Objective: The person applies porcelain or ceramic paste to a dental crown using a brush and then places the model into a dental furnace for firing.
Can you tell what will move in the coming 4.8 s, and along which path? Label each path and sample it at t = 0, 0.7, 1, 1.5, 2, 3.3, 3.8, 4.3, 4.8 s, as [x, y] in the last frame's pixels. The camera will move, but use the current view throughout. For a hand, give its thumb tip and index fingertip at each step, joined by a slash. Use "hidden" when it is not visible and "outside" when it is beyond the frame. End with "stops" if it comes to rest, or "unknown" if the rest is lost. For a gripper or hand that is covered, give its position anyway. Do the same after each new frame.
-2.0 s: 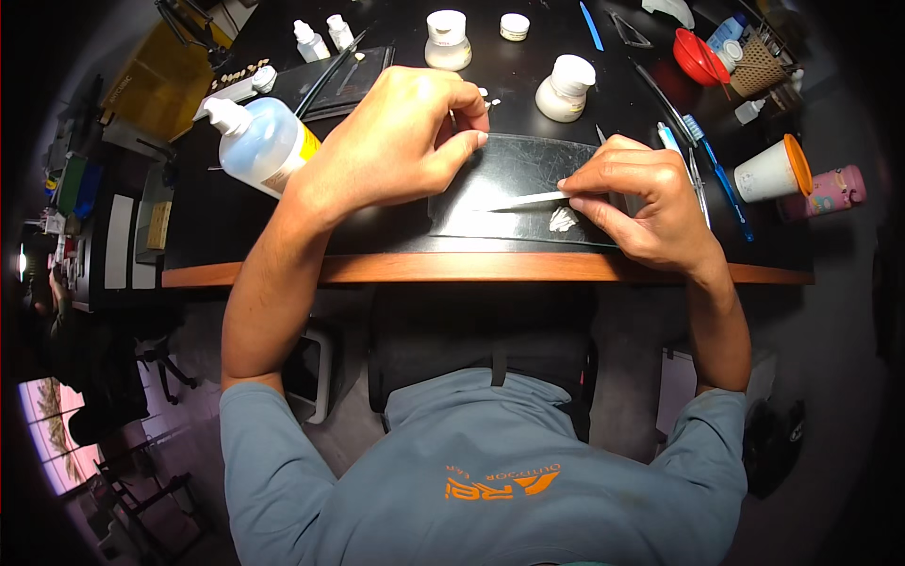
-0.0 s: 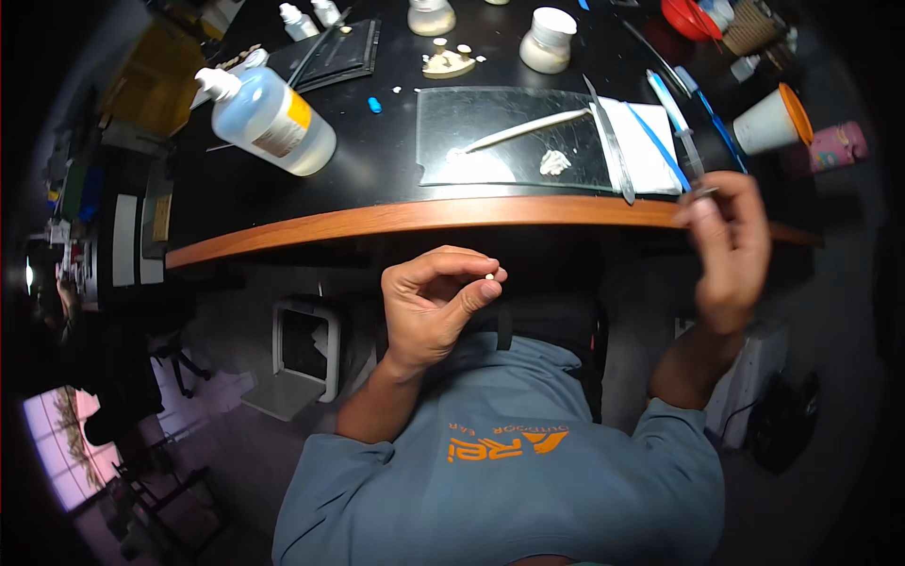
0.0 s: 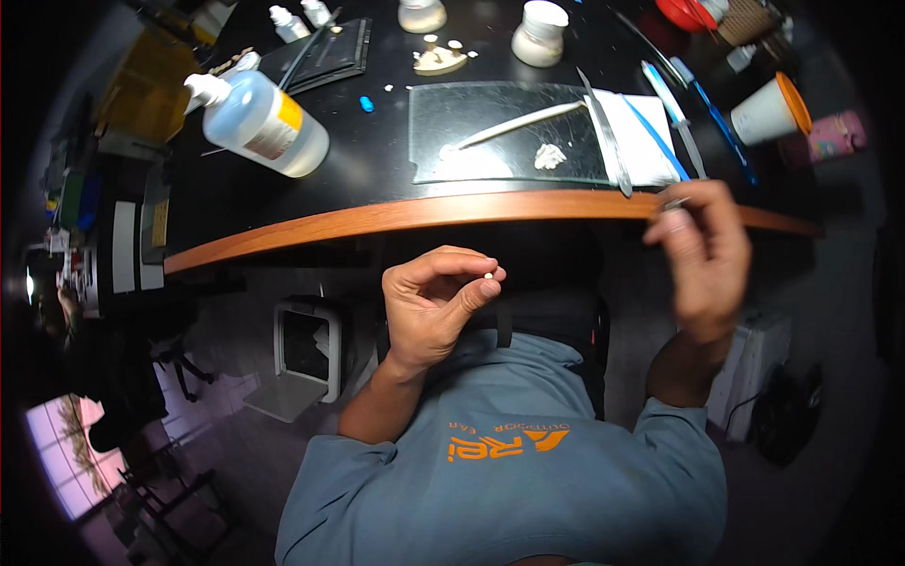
white double-ended dental spatula: [522, 122] [522, 122] [522, 122] [522, 122] [522, 122] [522, 122] [522, 123] [552, 153] [547, 188]
curved metal tweezers: [676, 205] [543, 291] [543, 289] [547, 288] [541, 291] [447, 280] [444, 265] [423, 270] [389, 267]
small white dental crown: [489, 276] [493, 288] [488, 281] [497, 284] [495, 283] [439, 246] [447, 235] [463, 251] [432, 251]
left hand: [496, 285]/[491, 266] [501, 290]/[496, 276] [490, 275]/[486, 268] [503, 287]/[498, 271] [500, 289]/[496, 273] [436, 266]/[453, 274] [441, 251]/[453, 256] [444, 257]/[449, 227] [406, 254]/[412, 222]
right hand: [673, 207]/[670, 203] [519, 291]/[550, 299] [519, 288]/[552, 299] [523, 286]/[553, 298] [524, 294]/[531, 267] [554, 219]/[549, 193] [549, 119]/[548, 108] [583, 186]/[578, 174] [545, 244]/[545, 208]

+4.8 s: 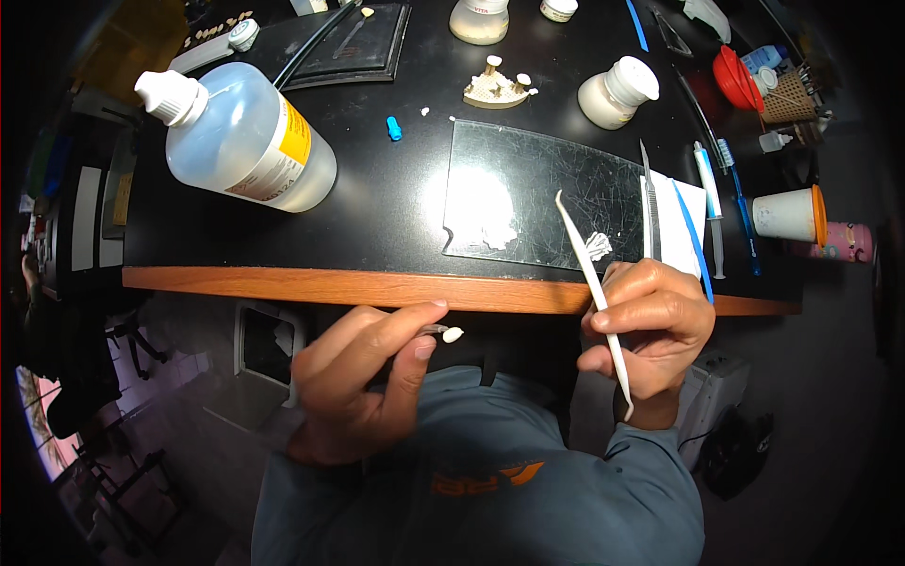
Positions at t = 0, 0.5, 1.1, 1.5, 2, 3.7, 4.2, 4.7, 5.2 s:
white double-ended dental spatula: [600, 300] [577, 309] [566, 308] [567, 295] [563, 300] [569, 299] [565, 297] [557, 318] [555, 320]
curved metal tweezers: [402, 347] [402, 271] [398, 272] [414, 271] [422, 274] hidden [425, 269] [419, 271] [417, 272]
small white dental crown: [452, 334] [456, 238] [448, 235] [475, 231] [489, 225] hidden [489, 224] [480, 231] [477, 231]
left hand: [420, 330]/[433, 299] [425, 252]/[427, 241] [418, 251]/[417, 245] [431, 247]/[427, 245] [437, 252]/[436, 245] unknown
right hand: [576, 346]/[588, 314] [572, 308]/[574, 301] [562, 314]/[559, 306] [563, 302]/[557, 292] [571, 305]/[562, 294] [575, 305]/[568, 296] [573, 305]/[569, 298] [551, 320]/[553, 313] [543, 323]/[546, 319]

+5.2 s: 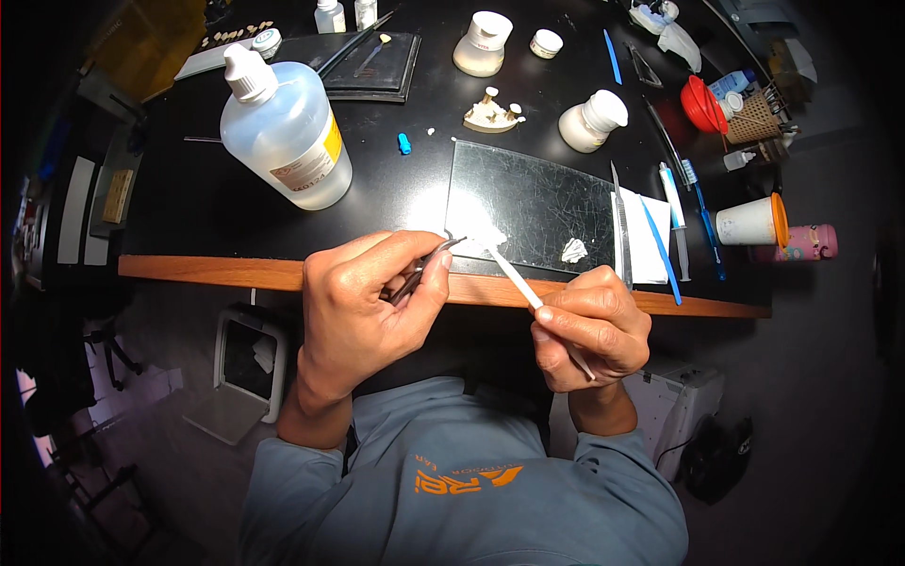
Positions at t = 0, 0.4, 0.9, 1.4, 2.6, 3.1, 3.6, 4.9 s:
white double-ended dental spatula: [542, 310] [560, 298] [544, 305] [547, 310] [546, 310] [545, 310] [547, 310] [559, 302]
right hand: [530, 316]/[534, 307] [553, 310]/[555, 298] [545, 310]/[541, 302] [535, 316]/[543, 307] [536, 318]/[543, 310] [535, 315]/[541, 309] [534, 317]/[543, 310] [558, 305]/[558, 296]

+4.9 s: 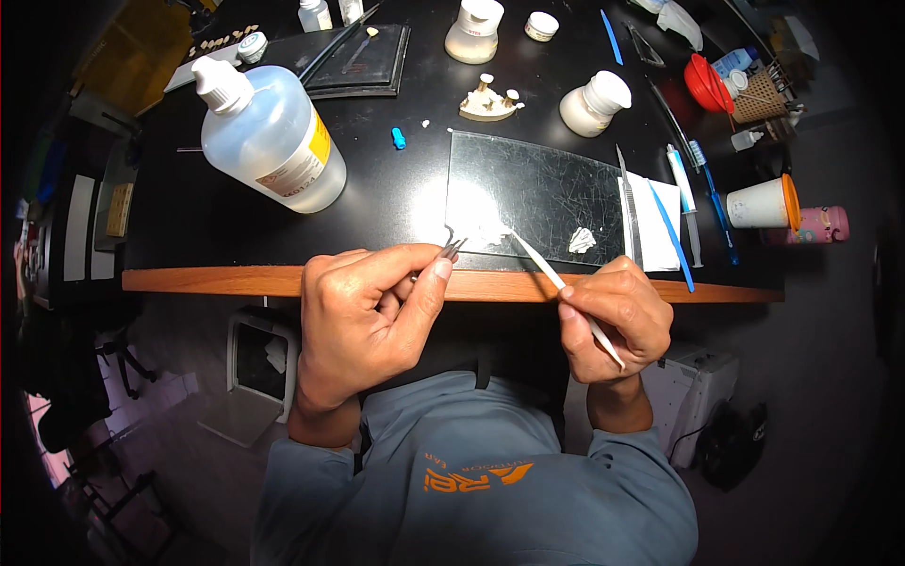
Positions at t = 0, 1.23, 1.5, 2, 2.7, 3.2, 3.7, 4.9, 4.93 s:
white double-ended dental spatula: [568, 294] [537, 310] [538, 308] [540, 311] [544, 305] [544, 307] [550, 303] [566, 306] [563, 306]
right hand: [567, 297]/[566, 288] [524, 315]/[531, 306] [521, 318]/[528, 313] [527, 319]/[532, 314] [530, 316]/[536, 309] [534, 315]/[538, 309] [538, 310]/[545, 299] [561, 313]/[565, 308] [561, 313]/[564, 308]

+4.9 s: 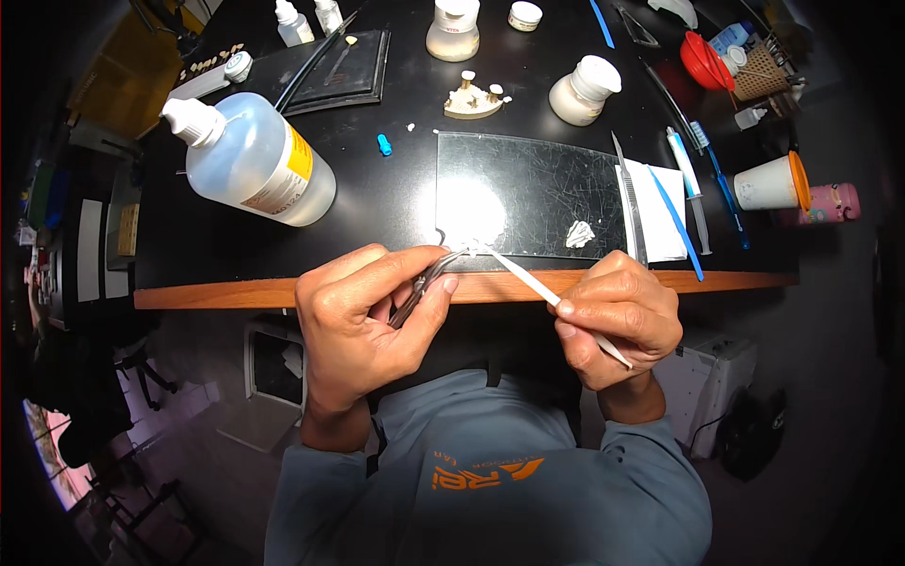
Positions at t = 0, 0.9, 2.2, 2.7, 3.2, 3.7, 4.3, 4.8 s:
curved metal tweezers: [421, 286] [424, 288] [423, 288] [423, 287] [419, 277] [416, 266] stops
small white dental crown: [474, 249] [475, 249] [476, 250] [475, 248] [452, 237] [427, 226] [409, 222] [425, 223]

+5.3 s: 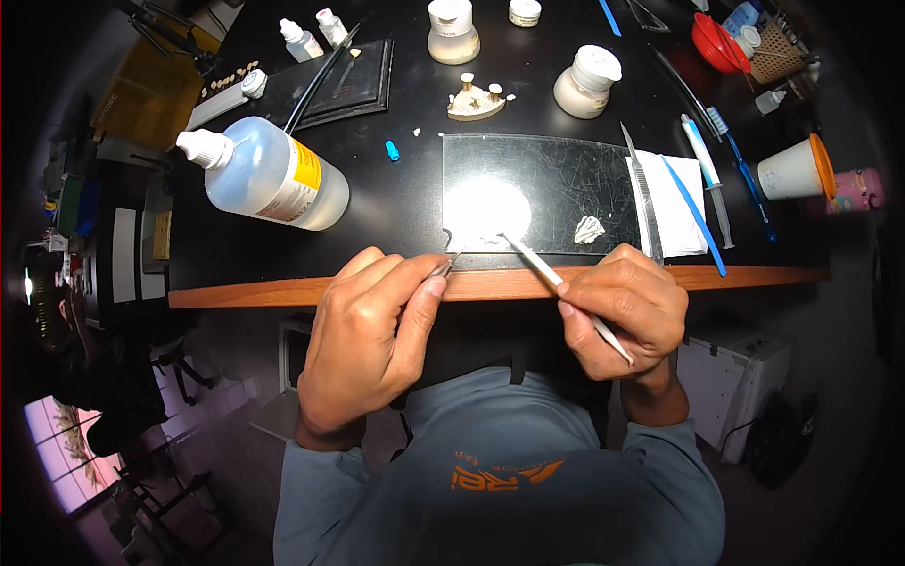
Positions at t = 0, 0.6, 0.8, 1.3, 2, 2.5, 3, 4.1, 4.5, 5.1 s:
white double-ended dental spatula: [570, 293] [562, 295] [568, 299] [536, 305] [576, 294] [564, 297] [567, 303] [535, 310] stops
curved metal tweezers: [431, 280] [431, 267] [423, 265] stops
small white dental crown: [462, 250] [456, 232] [455, 240] [448, 244] [450, 246] stops
left hand: [437, 280]/[439, 261] [424, 267]/[439, 268] [416, 261]/[430, 276] [405, 252]/[422, 284] [409, 254]/[426, 283] stops
right hand: [569, 298]/[565, 290] [561, 298]/[557, 292] [561, 303]/[557, 295] [533, 312]/[525, 310] [576, 298]/[573, 288] [564, 301]/[556, 294] [560, 306]/[554, 299] [529, 320]/[522, 318] [535, 313]/[524, 311] [536, 315]/[527, 317]

